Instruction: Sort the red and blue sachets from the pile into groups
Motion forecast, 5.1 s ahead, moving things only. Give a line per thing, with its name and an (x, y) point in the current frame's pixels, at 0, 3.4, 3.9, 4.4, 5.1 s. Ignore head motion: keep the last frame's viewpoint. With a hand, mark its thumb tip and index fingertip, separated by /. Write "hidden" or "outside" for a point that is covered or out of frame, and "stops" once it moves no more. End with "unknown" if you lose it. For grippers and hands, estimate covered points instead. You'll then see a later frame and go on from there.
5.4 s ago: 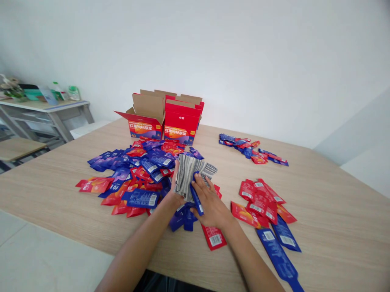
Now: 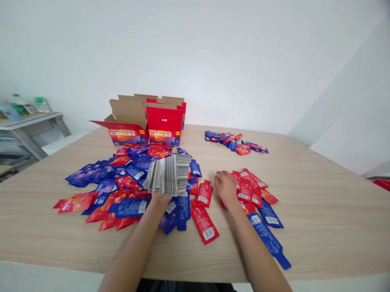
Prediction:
stack of sachets with gray striped edges: (168, 175) (181, 187) (173, 177) (195, 192) (184, 192)
red sachet: (235, 181) (189, 187) (178, 192) (189, 188) (195, 178)
left hand: (157, 165)/(168, 156) (176, 170)/(191, 173) (165, 167)/(178, 162) (183, 178)/(195, 181) (180, 175)/(195, 174)
right hand: (215, 176)/(215, 174) (179, 210)/(184, 176) (181, 208)/(174, 187) (188, 198)/(190, 176) (195, 181)/(194, 174)

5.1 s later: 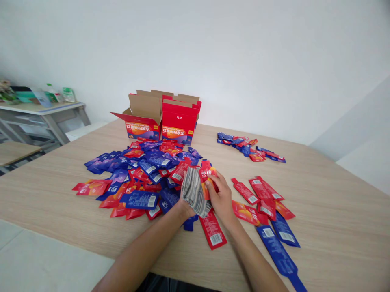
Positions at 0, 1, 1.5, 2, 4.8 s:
stack of sachets with gray striped edges: (194, 191) (195, 195) (185, 179) (207, 191) (185, 177)
red sachet: (207, 179) (206, 178) (195, 181) (194, 188) (206, 190)
right hand: (206, 182)/(206, 175) (207, 184)/(204, 173) (202, 192)/(191, 181) (191, 205)/(197, 181) (201, 187)/(199, 178)

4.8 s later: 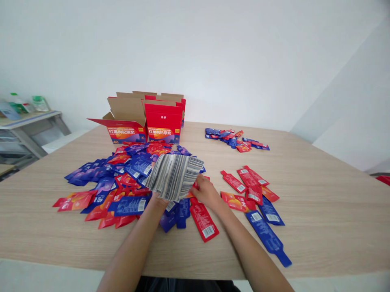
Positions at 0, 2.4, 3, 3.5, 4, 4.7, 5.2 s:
stack of sachets with gray striped edges: (173, 177) (194, 182) (192, 184) (193, 187) (174, 175) (187, 180) (193, 183)
red sachet: (233, 182) (175, 183) (184, 198) (184, 192) (179, 196) (181, 195) (184, 195)
right hand: (192, 184)/(188, 176) (178, 202)/(173, 186) (174, 223)/(175, 192) (174, 215)/(179, 177) (175, 216)/(171, 187) (178, 205)/(175, 185) (180, 203)/(182, 190)

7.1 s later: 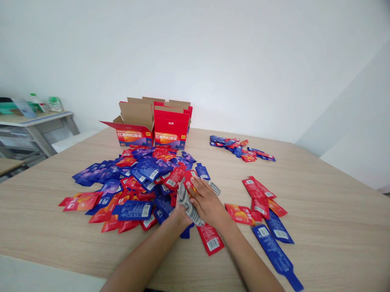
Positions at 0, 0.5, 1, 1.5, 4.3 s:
stack of sachets with gray striped edges: (192, 200) (187, 192) (185, 195) (188, 197) hidden
red sachet: (192, 186) (193, 192) (192, 190) (196, 189) (195, 195)
right hand: (190, 200)/(185, 187) (185, 216)/(186, 184) (190, 214)/(188, 182) (201, 208)/(191, 181) (192, 193)/(190, 187)

